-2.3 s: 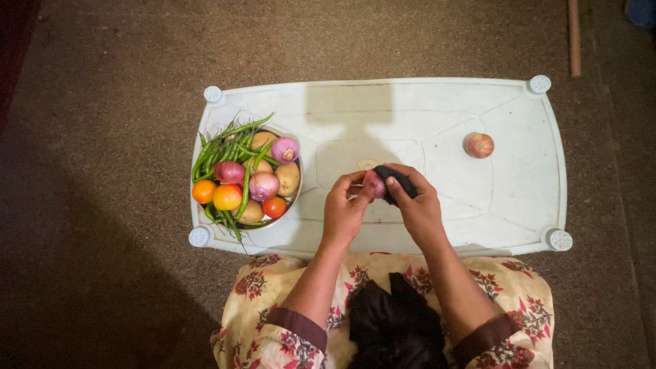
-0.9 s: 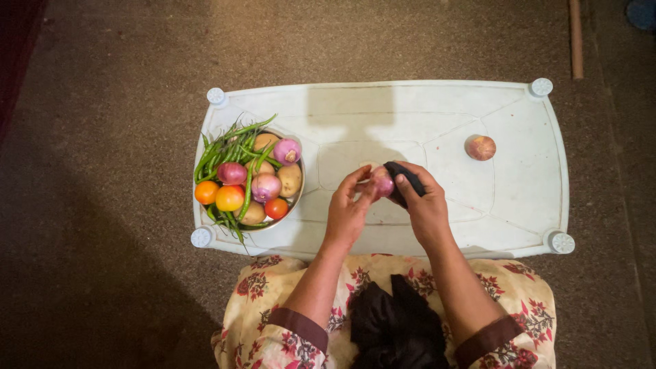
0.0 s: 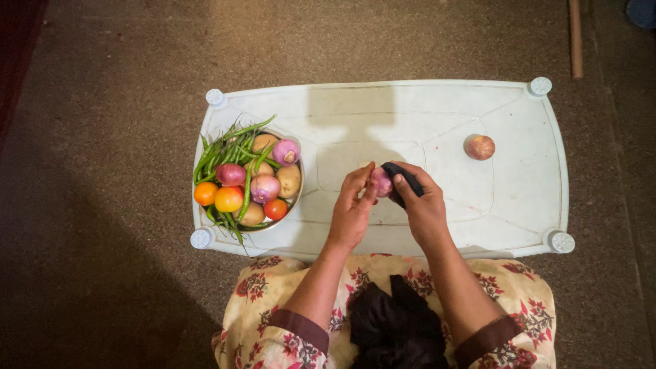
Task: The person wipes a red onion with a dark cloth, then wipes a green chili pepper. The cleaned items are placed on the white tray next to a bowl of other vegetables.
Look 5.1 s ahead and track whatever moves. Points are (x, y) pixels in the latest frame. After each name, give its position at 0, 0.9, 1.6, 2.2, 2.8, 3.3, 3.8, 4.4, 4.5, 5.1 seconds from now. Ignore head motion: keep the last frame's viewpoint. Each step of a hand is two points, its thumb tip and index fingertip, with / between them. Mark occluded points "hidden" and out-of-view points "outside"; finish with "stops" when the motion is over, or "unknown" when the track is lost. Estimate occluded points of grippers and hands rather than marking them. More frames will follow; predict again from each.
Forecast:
red onion: (380, 182) (379, 182) (377, 187) (368, 190) (372, 189) (374, 182) stops
small dark cloth: (402, 181) (400, 181) (406, 180) (383, 187) (385, 182) (390, 180) stops
left hand: (373, 181)/(373, 164) (378, 184)/(369, 166) (374, 182)/(370, 173) (367, 179)/(365, 176) (366, 178)/(367, 174) (381, 191)/(369, 167) (370, 179)/(372, 170) (368, 178)/(371, 171) (368, 179)/(371, 170) (377, 189)/(366, 168)
right hand: (397, 176)/(392, 166) (396, 178)/(391, 168) (408, 171)/(402, 163) (388, 182)/(377, 172) (385, 183)/(381, 166) (392, 180)/(384, 165) (387, 182)/(383, 164) (384, 183)/(382, 164) (383, 184)/(382, 165) (388, 179)/(385, 166)

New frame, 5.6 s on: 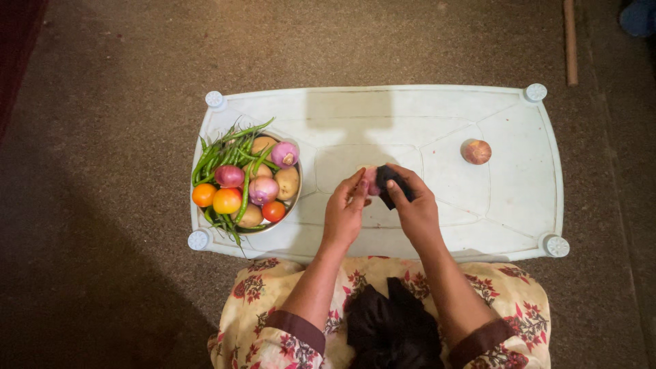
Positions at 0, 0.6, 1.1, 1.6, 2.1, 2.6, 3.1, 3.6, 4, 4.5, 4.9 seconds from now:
red onion: (373, 181) (374, 181) (371, 185) (379, 182) (374, 193) (382, 195) (374, 190) (377, 188) (377, 186) (371, 190) (372, 188)
left hand: (365, 181)/(365, 169) (377, 190)/(366, 168) (370, 179)/(367, 174) (380, 192)/(372, 164) (372, 190)/(369, 180) (383, 205)/(376, 177) (376, 195)/(370, 175) (375, 190)/(371, 174) (380, 199)/(371, 172) (365, 181)/(365, 178) (375, 193)/(366, 173)
right hand: (387, 181)/(388, 165) (392, 181)/(388, 168) (386, 182)/(383, 168) (401, 175)/(391, 167) (389, 189)/(382, 178) (400, 190)/(393, 182) (387, 189)/(386, 174) (393, 186)/(392, 171) (393, 182)/(391, 169) (384, 186)/(383, 165) (386, 183)/(383, 164)

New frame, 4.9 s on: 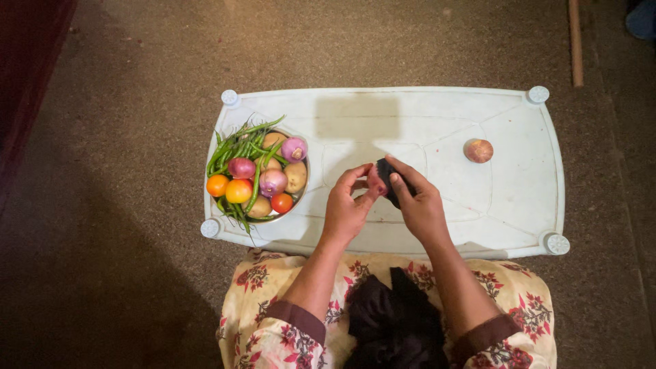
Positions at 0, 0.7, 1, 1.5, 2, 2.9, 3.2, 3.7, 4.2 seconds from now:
red onion: (377, 180) (376, 180) (380, 180) (376, 183) (386, 185) (386, 182) (395, 187) (374, 183) (371, 193)
small dark cloth: (392, 180) (389, 178) (394, 182) (389, 179) (400, 186) (401, 178) (406, 177) (431, 169) (393, 180)
left hand: (381, 186)/(372, 166) (381, 182)/(373, 161) (386, 192)/(378, 161) (381, 180)/(376, 168) (392, 193)/(383, 169) (391, 186)/(385, 167) (396, 199)/(388, 175) (359, 182)/(372, 176) (357, 185)/(374, 183)
right hand: (392, 176)/(389, 157) (389, 176)/(387, 159) (398, 173)/(390, 162) (389, 176)/(387, 161) (406, 172)/(394, 164) (403, 171)/(397, 158) (411, 169)/(403, 159) (436, 166)/(448, 154) (390, 184)/(399, 177)

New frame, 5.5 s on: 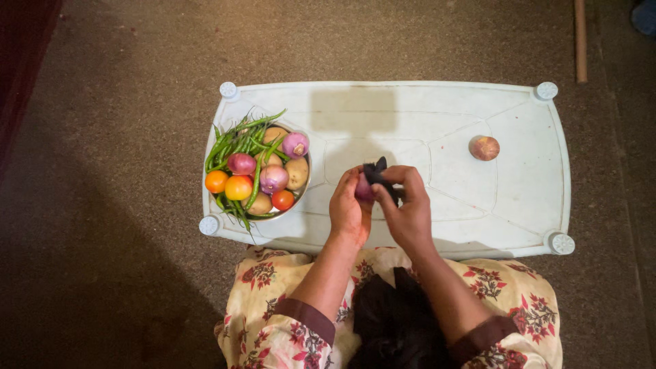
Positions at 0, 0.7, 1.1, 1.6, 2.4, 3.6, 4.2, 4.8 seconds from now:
right hand: (376, 189)/(387, 178) (383, 180)/(388, 175) (374, 193)/(382, 183) (386, 178)/(390, 174) (392, 179)/(394, 171) (384, 183)/(393, 174) (377, 190)/(385, 179) (387, 178)/(390, 179)

